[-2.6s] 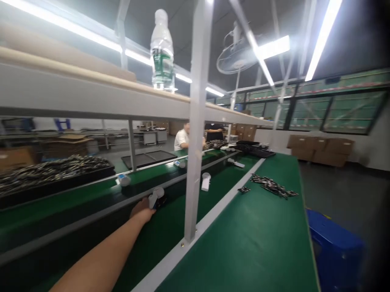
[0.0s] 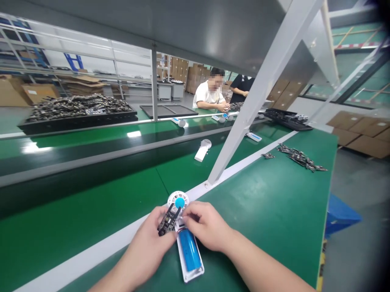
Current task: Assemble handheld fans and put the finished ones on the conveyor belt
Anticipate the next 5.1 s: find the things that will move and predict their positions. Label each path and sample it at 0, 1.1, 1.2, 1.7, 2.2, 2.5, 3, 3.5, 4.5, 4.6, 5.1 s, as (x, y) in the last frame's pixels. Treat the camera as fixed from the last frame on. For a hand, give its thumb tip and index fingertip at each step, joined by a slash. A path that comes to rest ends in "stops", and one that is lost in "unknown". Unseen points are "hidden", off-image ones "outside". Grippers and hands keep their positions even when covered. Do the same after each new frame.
white handheld fan with blue battery: (185, 235) (190, 236) (191, 236) (191, 235) (192, 238) (148, 197) outside stops
white handheld fan with blue battery: (203, 150) (203, 150) (203, 150) (203, 150) (203, 150) (203, 150) (176, 169) (184, 261) (173, 266) (170, 269) (170, 287)
left hand: (179, 230)/(179, 213) (172, 230)/(182, 215) (172, 230)/(183, 215) (173, 232)/(181, 217) (173, 233)/(182, 221) (132, 183)/(130, 176) (164, 170)/(157, 163) (170, 229)/(168, 242) (167, 238)/(163, 212) (165, 231)/(164, 213) (171, 231)/(168, 217)
right hand: (186, 218)/(183, 225) (184, 223)/(186, 232) (183, 223)/(186, 233) (183, 222)/(188, 233) (181, 221)/(181, 229) (180, 213)/(175, 206) (197, 190)/(194, 183) (177, 220)/(176, 206) (177, 219)/(174, 222) (177, 221)/(173, 224) (174, 236)/(171, 240)

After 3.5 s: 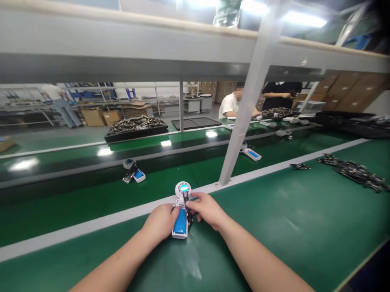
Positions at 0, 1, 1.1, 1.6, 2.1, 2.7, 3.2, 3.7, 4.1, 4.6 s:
white handheld fan with blue battery: (181, 211) (171, 216) (169, 216) (166, 220) (169, 223) (173, 224) (174, 222) (162, 190) (103, 198) (103, 198)
white handheld fan with blue battery: (250, 152) (250, 152) (250, 152) (250, 152) (250, 152) (250, 152) (250, 152) (250, 152) (250, 152) (233, 170)
left hand: (181, 206)/(179, 217) (179, 213)/(178, 196) (178, 207)/(178, 197) (181, 207)/(180, 199) (180, 211)/(185, 210) (180, 213)/(186, 207) (178, 214)/(186, 206) (154, 179)/(152, 173) (183, 164)/(185, 159) unknown
right hand: (187, 202)/(188, 195) (188, 204)/(186, 206) (187, 204)/(184, 206) (183, 212)/(181, 215) (186, 213)/(185, 216) (187, 216)/(187, 220) (186, 213)/(183, 219) (184, 204)/(182, 199) (190, 198)/(186, 195) (191, 196)/(186, 193)

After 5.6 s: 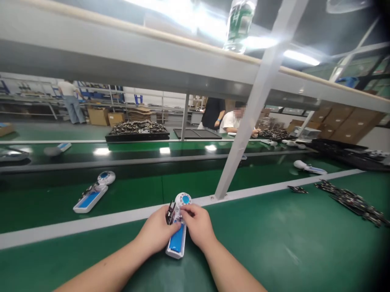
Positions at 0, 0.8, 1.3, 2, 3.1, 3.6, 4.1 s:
white handheld fan with blue battery: (179, 226) (177, 224) (186, 223) (187, 222) (115, 180) stops
white handheld fan with blue battery: (221, 160) (221, 160) (221, 160) (221, 160) (221, 160) (210, 163) (198, 167)
left hand: (178, 223)/(177, 214) (179, 214)/(178, 200) (176, 217)/(181, 216) (175, 216)/(180, 212) (198, 165)/(195, 164) unknown
right hand: (182, 211)/(179, 209) (179, 219)/(175, 222) (182, 219)/(181, 225) (181, 218)/(178, 219) unknown

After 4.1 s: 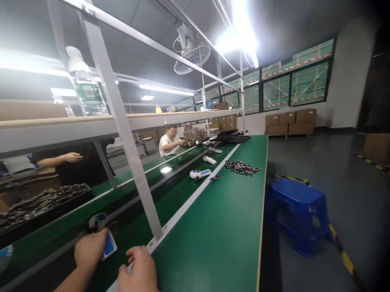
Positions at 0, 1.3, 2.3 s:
white handheld fan with blue battery: (104, 236) outside outside
left hand: (110, 225)/(98, 234) outside outside
right hand: (126, 273)/(125, 259) outside outside

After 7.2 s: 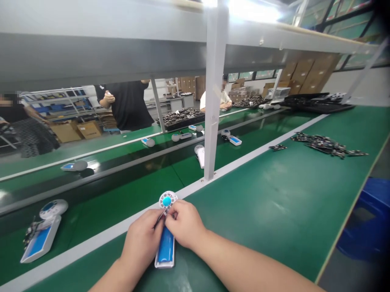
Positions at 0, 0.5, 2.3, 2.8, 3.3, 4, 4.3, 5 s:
white handheld fan with blue battery: (166, 230) (171, 231) hidden (94, 197) stops
white handheld fan with blue battery: (200, 156) (200, 156) (164, 170) (174, 215) (171, 212) (171, 201) (177, 209) (173, 216)
left hand: (162, 218)/(168, 215) (162, 219)/(166, 213) (167, 172)/(159, 163) (169, 212)/(173, 207) (169, 216)/(167, 195) (166, 206)/(162, 191) unknown

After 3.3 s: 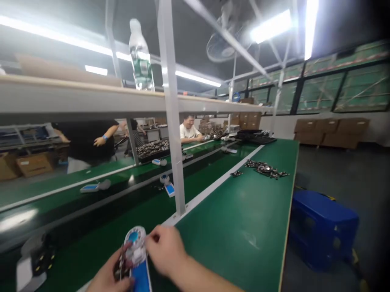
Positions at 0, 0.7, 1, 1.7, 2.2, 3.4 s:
white handheld fan with blue battery: (138, 261) (139, 246) (146, 255) (140, 266) (143, 267) (138, 274)
left hand: (136, 268)/(137, 240) (135, 255)/(131, 236) unknown
right hand: (148, 237)/(147, 241) (144, 248)/(139, 246) (144, 244)/(144, 246) (143, 251)/(143, 258) (146, 255)/(145, 259) (145, 257)/(143, 265)

